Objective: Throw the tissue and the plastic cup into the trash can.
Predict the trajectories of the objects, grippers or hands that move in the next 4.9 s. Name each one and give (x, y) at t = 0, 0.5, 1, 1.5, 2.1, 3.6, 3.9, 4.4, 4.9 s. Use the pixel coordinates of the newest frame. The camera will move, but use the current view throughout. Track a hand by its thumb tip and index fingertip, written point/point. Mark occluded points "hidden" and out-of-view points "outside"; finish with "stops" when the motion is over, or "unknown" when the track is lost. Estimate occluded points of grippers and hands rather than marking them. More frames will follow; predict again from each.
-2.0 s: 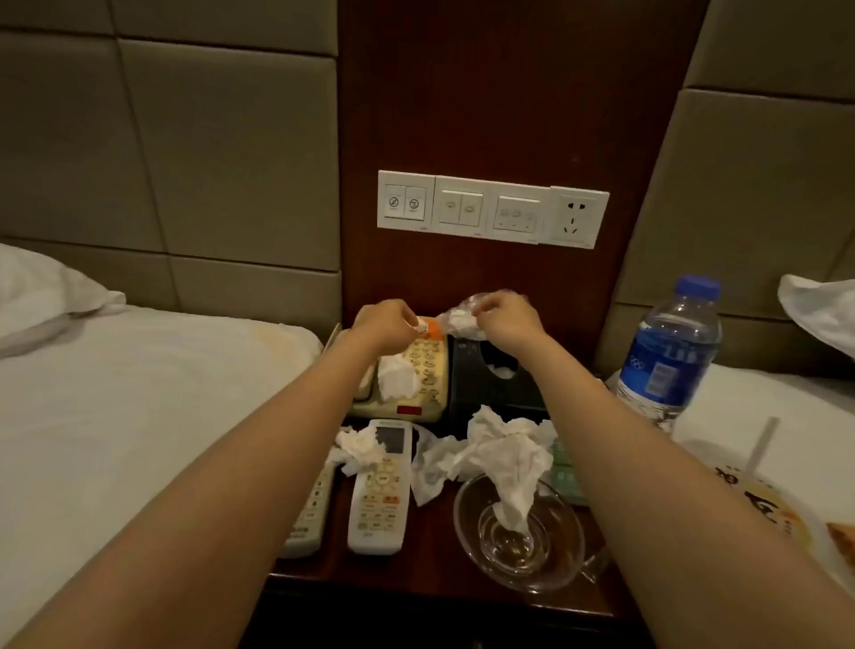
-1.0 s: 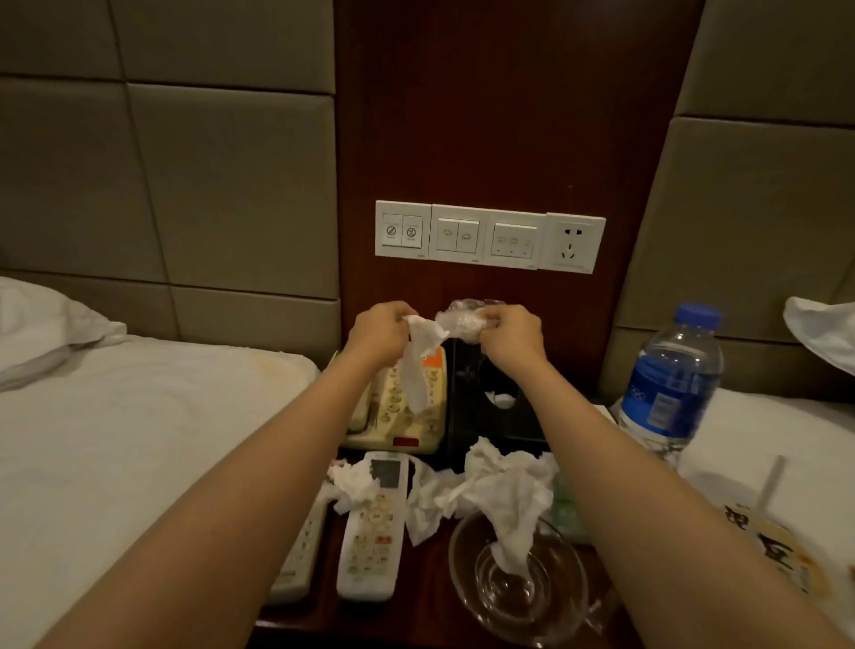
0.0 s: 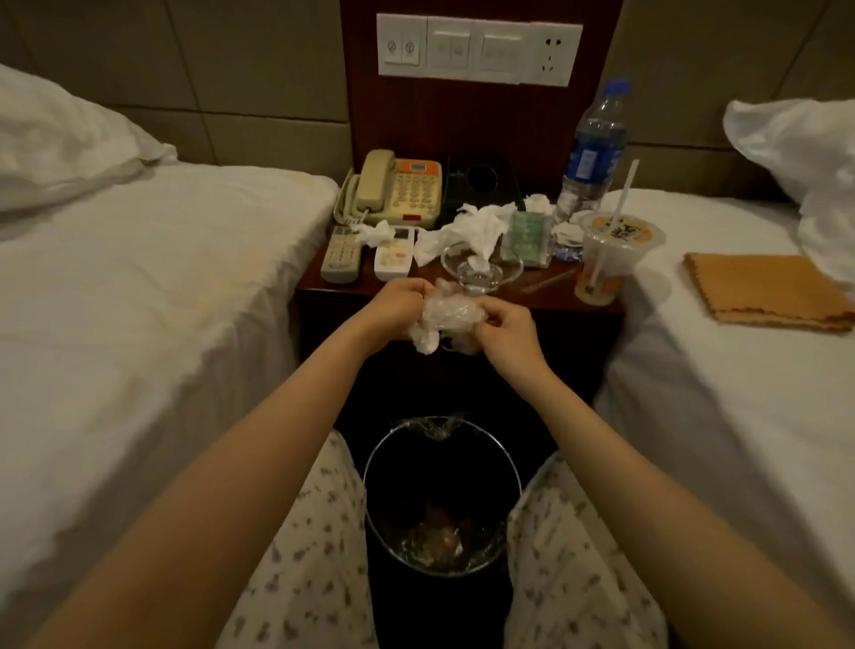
crumpled white tissue: (423, 335) (402, 439) (401, 519) stops
crumpled clear plastic wrap: (454, 313) (457, 449) (436, 537) stops
large crumpled white tissue: (478, 230) (478, 230) (478, 230) (467, 224) (467, 218) (425, 500) stops
tiny white tissue scrap: hidden hidden hidden hidden (482, 269) (482, 269) (482, 269) (490, 262) (466, 337)
clear straw wrapper: (548, 281) (548, 281) (548, 281) (548, 281) (548, 281) (548, 281) (524, 286) (522, 290) hidden
left hand: (417, 312)/(435, 309) (415, 410)/(414, 417) (438, 374)/(447, 379) (398, 221)/(404, 216) (379, 217)/(393, 219) (476, 267)/(483, 274) (490, 248)/(489, 241) (494, 247)/(501, 243) (475, 324)/(485, 322)
right hand: (463, 326)/(450, 314) (481, 458)/(478, 461) (454, 374)/(440, 376) (466, 238)/(474, 199) (498, 193)/(484, 187) (526, 294)/(517, 292) (536, 283)/(533, 289) (539, 297)/(529, 292) (509, 313)/(504, 317)

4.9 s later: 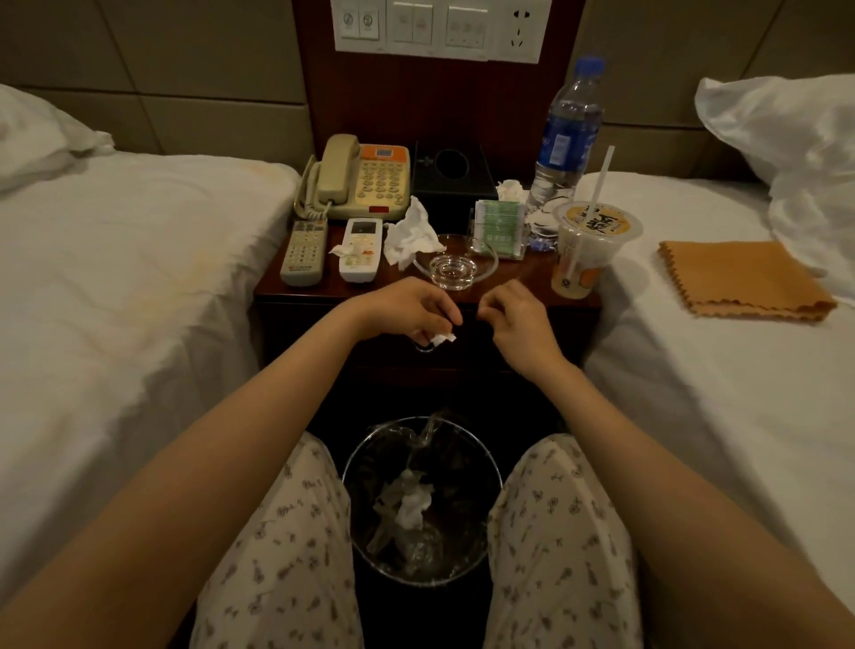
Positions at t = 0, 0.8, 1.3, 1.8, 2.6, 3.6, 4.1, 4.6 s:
small crumpled white tissue: (345, 252) (345, 252) (383, 242) (411, 234) (383, 405) (417, 514) stops
crumpled white tissue: (410, 234) (410, 234) (392, 241) (441, 198) (448, 390) (449, 528) stops
plastic cup with straw: (586, 249) (586, 249) (586, 249) (586, 249) (586, 249) (586, 249) (548, 270) (456, 424)
left hand: (450, 326)/(460, 324) (416, 306)/(430, 304) (347, 234)/(357, 236) (416, 237)/(403, 227) (405, 377)/(401, 390) (527, 274)/(538, 276) (541, 246)/(558, 214) (434, 413)/(462, 388)
right hand: (485, 311)/(480, 315) (425, 349)/(419, 357) (400, 237)/(394, 214) (460, 193)/(436, 186) (423, 382)/(408, 379) (626, 255)/(626, 250) (573, 255)/(587, 213) (471, 428)/(456, 386)

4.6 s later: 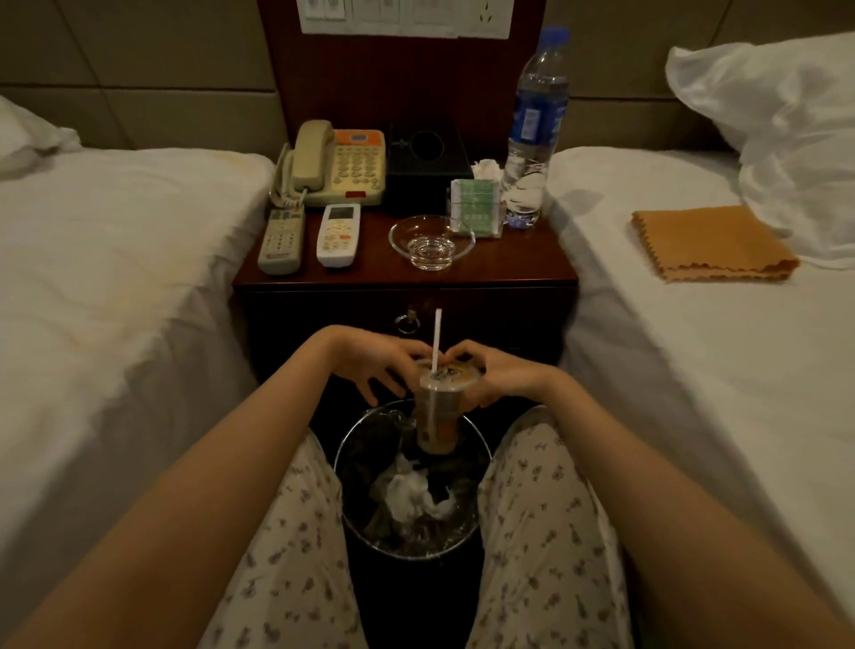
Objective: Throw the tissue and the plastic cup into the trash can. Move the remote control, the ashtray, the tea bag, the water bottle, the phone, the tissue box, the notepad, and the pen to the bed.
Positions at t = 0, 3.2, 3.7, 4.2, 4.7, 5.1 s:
plastic cup with straw: (442, 403) hidden hidden hidden hidden (427, 511)
crumpled white tissue: (486, 170) (474, 121) (460, 136) (444, 152) (440, 202) (388, 294)
crumpled white tissue: hidden hidden hidden (572, 178) (512, 211) (453, 299)
left hand: (419, 391)/(446, 367) (471, 116)/(478, 115) unknown

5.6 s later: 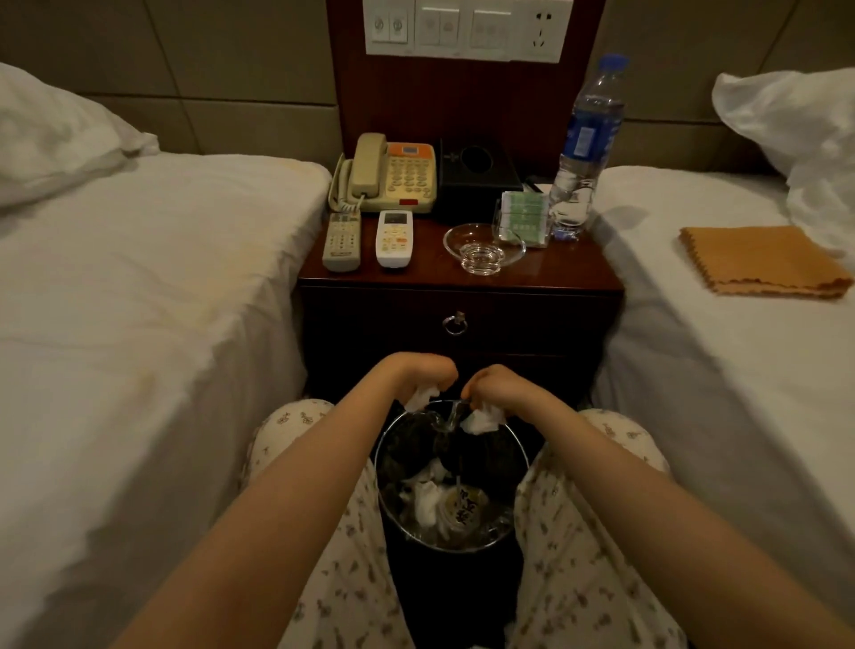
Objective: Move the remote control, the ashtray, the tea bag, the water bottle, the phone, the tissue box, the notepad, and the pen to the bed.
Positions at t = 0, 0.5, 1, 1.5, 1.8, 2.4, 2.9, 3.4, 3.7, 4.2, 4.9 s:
crumpled white tissue: (421, 399) (429, 450) (427, 483) (427, 483) (427, 483) hidden hidden hidden hidden hidden hidden
crumpled white tissue: (482, 420) (478, 474) (463, 495) (463, 495) (463, 495) hidden hidden hidden hidden hidden hidden
gray TV remote: (342, 240) (342, 240) (342, 240) (347, 240) (350, 242) (290, 194) (214, 178) (233, 184) (232, 187) (233, 187) (216, 176)
white air-conditioner remote: (394, 238) (394, 238) (394, 238) (393, 240) (395, 238) (333, 206) (276, 177) (249, 167) (254, 166) (248, 165) (244, 156)
left hand: (438, 386)/(440, 384) (448, 430)/(429, 426) (430, 347)/(429, 355) (354, 228)/(333, 221) (373, 241)/(320, 212) (294, 165)/(245, 149) (241, 168)/(228, 166) (241, 179)/(219, 167) (243, 176)/(209, 167) (255, 177)/(217, 168) (259, 176)/(254, 167)
right hand: (472, 396)/(462, 403) (468, 447)/(466, 440) (460, 342)/(455, 349) (381, 240)/(399, 229) (364, 248)/(403, 213) (322, 215)/(339, 188) (276, 179)/(294, 162) (274, 172)/(276, 151) (284, 177)/(300, 154) (282, 171)/(296, 167) (299, 173)/(286, 175)

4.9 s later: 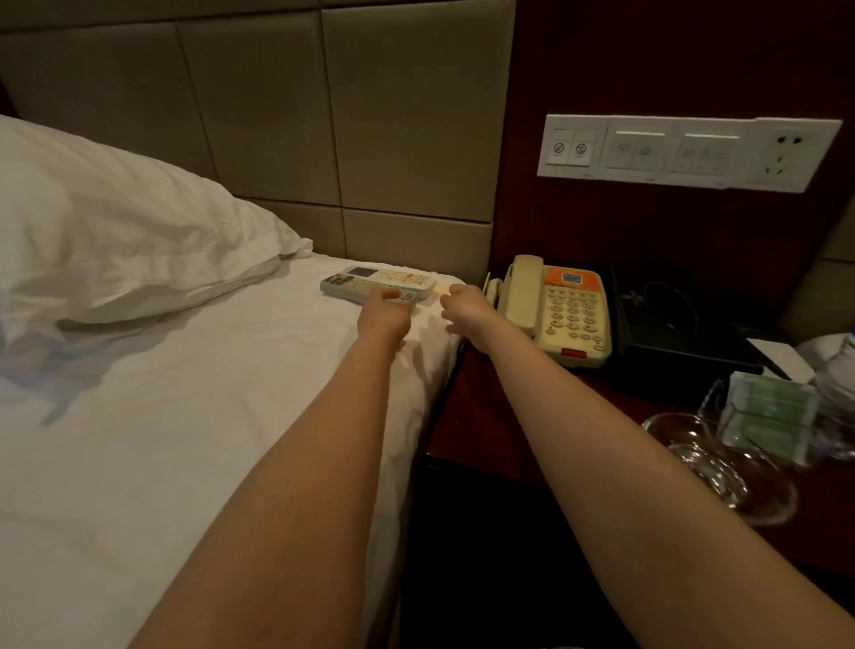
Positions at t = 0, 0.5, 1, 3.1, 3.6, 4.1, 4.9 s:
clear glass ashtray: (715, 468) (715, 468) (704, 464) hidden hidden (283, 300) (278, 302)
green tea bags in clear holder: (764, 418) (764, 418) (728, 401) (386, 301) (345, 303) stops
left hand: (401, 303)/(397, 290) (544, 323)/(550, 307) (671, 421)/(648, 419) unknown
right hand: (443, 302)/(428, 301) (622, 310)/(595, 291) (781, 427)/(760, 409) (364, 305)/(378, 302) (332, 309)/(337, 307) (345, 299)/(346, 296) (592, 325)/(588, 293)

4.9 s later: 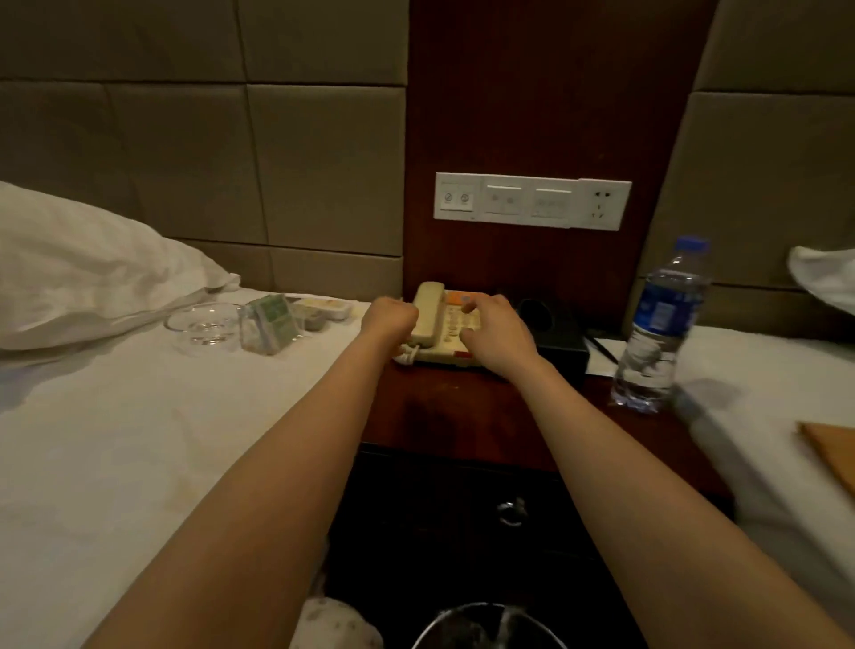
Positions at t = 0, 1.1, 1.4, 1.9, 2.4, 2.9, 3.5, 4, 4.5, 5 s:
water bottle with blue label: (660, 325) (653, 323) (651, 323) (577, 280) (358, 308) (177, 326) (85, 374) (50, 388) stops
left hand: (410, 317)/(418, 321) (638, 341)/(621, 325) (651, 342)/(627, 331) (601, 301)/(599, 304) (356, 266)/(337, 305) (143, 378)/(141, 359) (65, 411)/(43, 385) (147, 333)/(159, 308) (355, 316)/(362, 310) (394, 326)/(385, 329)
right hand: (463, 325)/(461, 302) (633, 349)/(672, 331) (637, 345)/(660, 331) (577, 310)/(582, 309) (340, 281)/(332, 314) (103, 307)/(141, 338) (53, 382)/(52, 379) (174, 360)/(170, 358) (382, 332)/(372, 337) (469, 326)/(468, 326)

